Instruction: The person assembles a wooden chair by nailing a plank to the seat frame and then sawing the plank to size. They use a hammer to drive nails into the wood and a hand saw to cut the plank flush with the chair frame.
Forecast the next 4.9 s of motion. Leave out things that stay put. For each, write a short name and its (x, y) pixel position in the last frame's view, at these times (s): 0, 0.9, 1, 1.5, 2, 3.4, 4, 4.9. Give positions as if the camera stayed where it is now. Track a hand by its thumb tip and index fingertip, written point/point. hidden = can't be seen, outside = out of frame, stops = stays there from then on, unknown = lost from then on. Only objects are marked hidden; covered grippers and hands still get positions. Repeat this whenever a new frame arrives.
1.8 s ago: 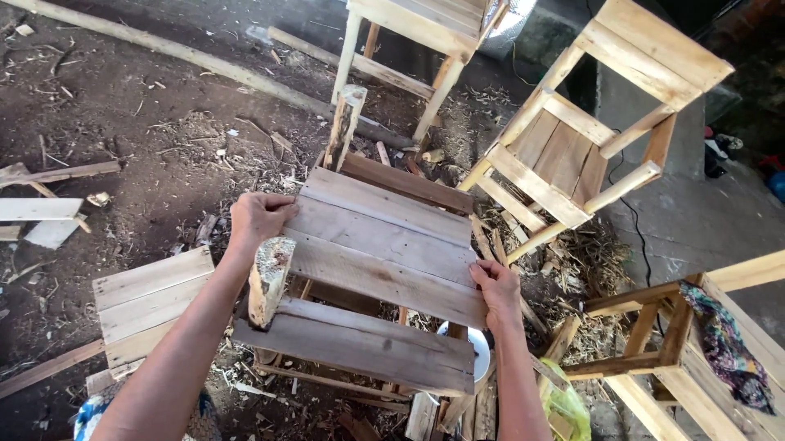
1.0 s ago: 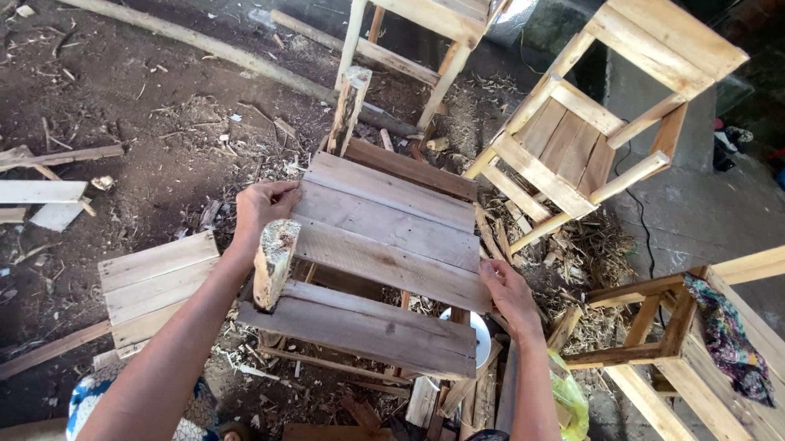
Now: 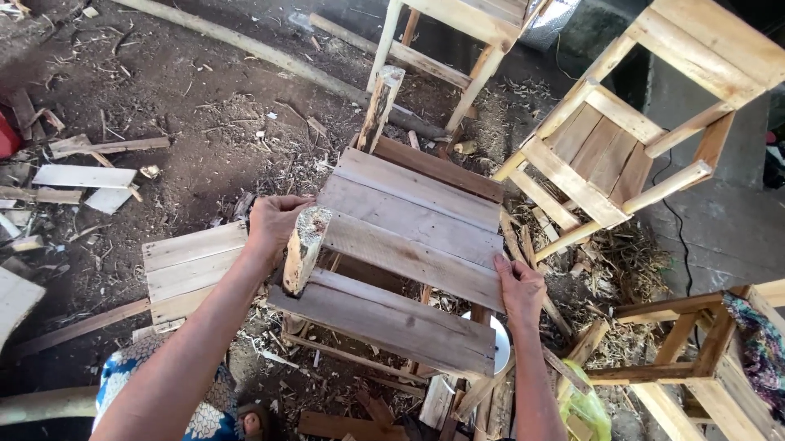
pale wooden seat plank: (411, 260) (405, 257) (404, 256) (404, 254) (408, 257) (411, 262) (403, 245) (408, 253)
left hand: (316, 206)/(317, 203) (323, 202)/(316, 206) (323, 201)/(316, 205) (310, 203)/(309, 206) (319, 206)/(321, 197) (290, 208)/(310, 204) (297, 194)/(305, 197) (329, 189)/(315, 189)
right hand: (499, 258)/(501, 279) (507, 257)/(498, 277) (509, 256)/(498, 275) (514, 269)/(509, 276) (503, 274)/(508, 260) outside outside unknown

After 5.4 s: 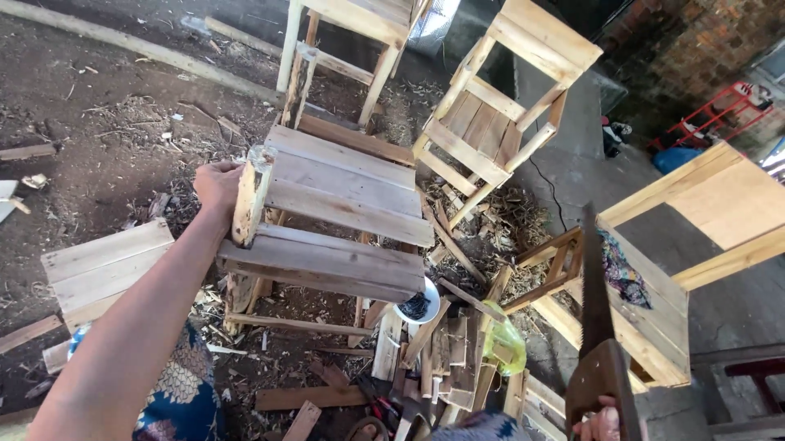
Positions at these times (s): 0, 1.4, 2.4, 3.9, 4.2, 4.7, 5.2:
pale wooden seat plank: (345, 213) (333, 213) (339, 215) (329, 216) stops
hand saw with wooden handle: (599, 337) (435, 282) (441, 274) (441, 262) (436, 250) (432, 259) (436, 279)
left hand: (251, 168)/(252, 169) (234, 178)/(244, 169) (193, 150)/(203, 149) (404, 191)/(400, 170) stops
right hand: (616, 403)/(602, 400) (441, 344)/(438, 352) (443, 338)/(441, 347) (436, 329)/(438, 344) (432, 316)/(430, 330) (428, 323)/(428, 339) (433, 345)/(436, 355)

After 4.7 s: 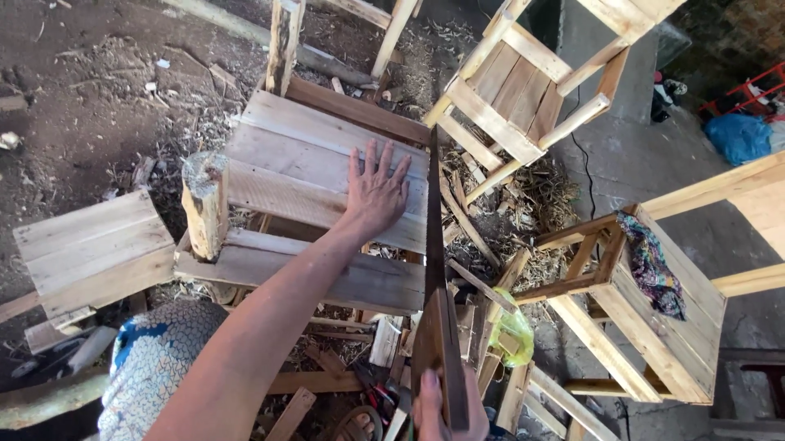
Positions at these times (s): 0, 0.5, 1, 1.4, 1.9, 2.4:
hand saw with wooden handle: (437, 294) (441, 315) (439, 254) (437, 246) (439, 256) (441, 304)
right hand: (426, 367)/(426, 381) (431, 390)/(434, 396) (431, 323)/(430, 320) (424, 312)/(423, 310) (426, 331)/(422, 329) (429, 382)/(427, 401)

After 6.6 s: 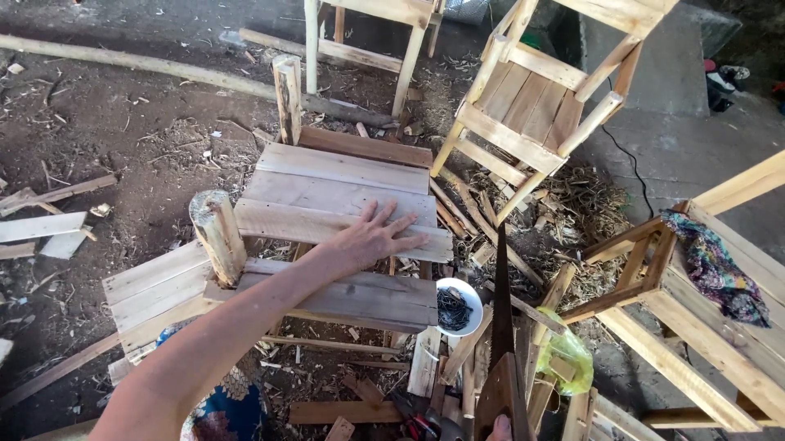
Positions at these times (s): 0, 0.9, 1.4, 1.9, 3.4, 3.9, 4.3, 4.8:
hand saw with wooden handle: hidden hidden (459, 317) (447, 324) (441, 323) (438, 293) (436, 275) (425, 247)
left hand: (370, 245)/(423, 239) (385, 266)/(424, 243) (403, 214)/(417, 208) (410, 216)/(413, 210) (408, 221)/(418, 207) stops

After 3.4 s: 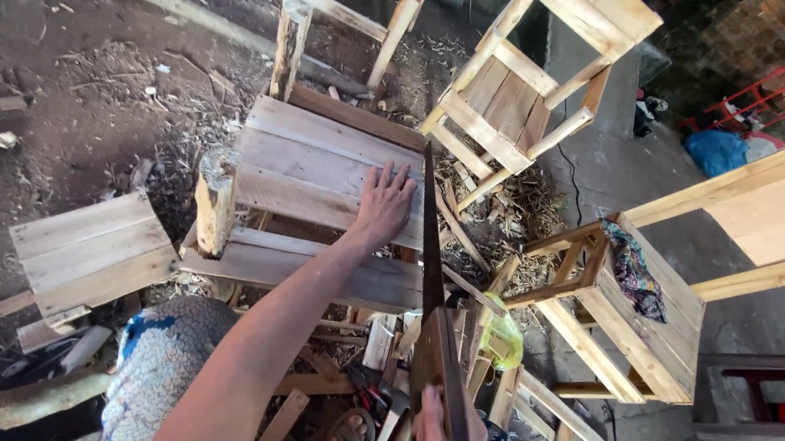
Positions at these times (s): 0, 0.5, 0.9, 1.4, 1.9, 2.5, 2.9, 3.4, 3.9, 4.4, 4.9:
hand saw with wooden handle: (434, 304) (437, 276) (438, 259) (431, 231) (436, 283) (432, 237) (431, 241) (425, 241) (425, 239) (442, 228) (442, 228)
left hand: (401, 201)/(411, 188) (400, 201)/(409, 192) (406, 202)/(410, 190) (403, 201)/(412, 188) (399, 201)/(412, 187) (402, 206)/(414, 190) (400, 202)/(409, 189) (386, 215)/(413, 182) (406, 208)/(412, 168) (411, 199)/(411, 168) (406, 199)/(412, 169)
right hand: (423, 381)/(420, 395) (433, 352)/(429, 362) (434, 329)/(428, 336) (421, 291)/(424, 290) (432, 360)/(430, 362) (426, 298)/(425, 305) (431, 302)/(432, 302) (428, 306)/(421, 312) (430, 314)/(467, 285) (441, 297)/(450, 283) (432, 302)/(441, 283)

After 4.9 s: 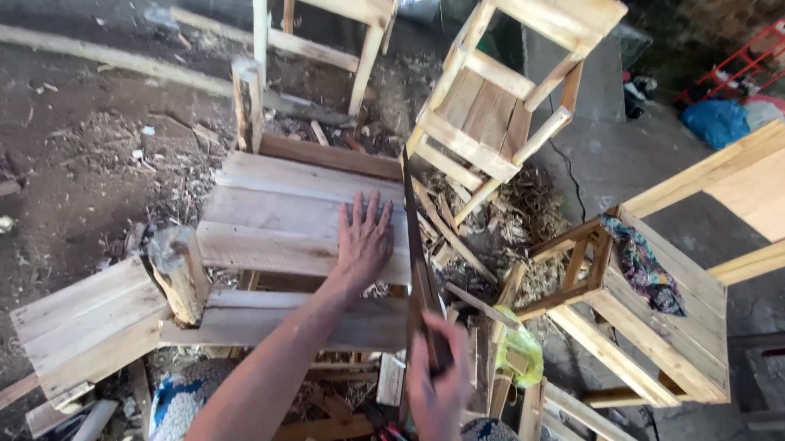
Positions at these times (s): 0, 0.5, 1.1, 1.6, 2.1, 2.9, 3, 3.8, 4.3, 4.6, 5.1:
pale wooden seat plank: (302, 255) (306, 253) (307, 250) (310, 250) (308, 246) (313, 246) (318, 248) stops
hand saw with wooden handle: (418, 263) (426, 311) (420, 257) (418, 265) (420, 256) (426, 276) (435, 288) (419, 239) (427, 286) (420, 241) (433, 301)
left hand: (388, 231)/(390, 199) (391, 232)/(391, 198) (384, 231)/(392, 196) (385, 220)/(393, 208) (381, 278)/(404, 216) (373, 256)/(397, 216) (379, 258)/(399, 218) (386, 268)/(400, 219) (378, 261)/(400, 221) (384, 268)/(401, 222) (379, 262)/(400, 221)
right hand: (416, 343)/(424, 322) (432, 404)/(441, 390) (423, 328)/(429, 312) (416, 341)/(424, 326) (419, 332)/(426, 315) (437, 351)/(446, 332) (450, 373)/(459, 350) (427, 300)/(436, 280) (441, 367)/(452, 342) (428, 302)/(438, 281) (445, 389)/(459, 369)

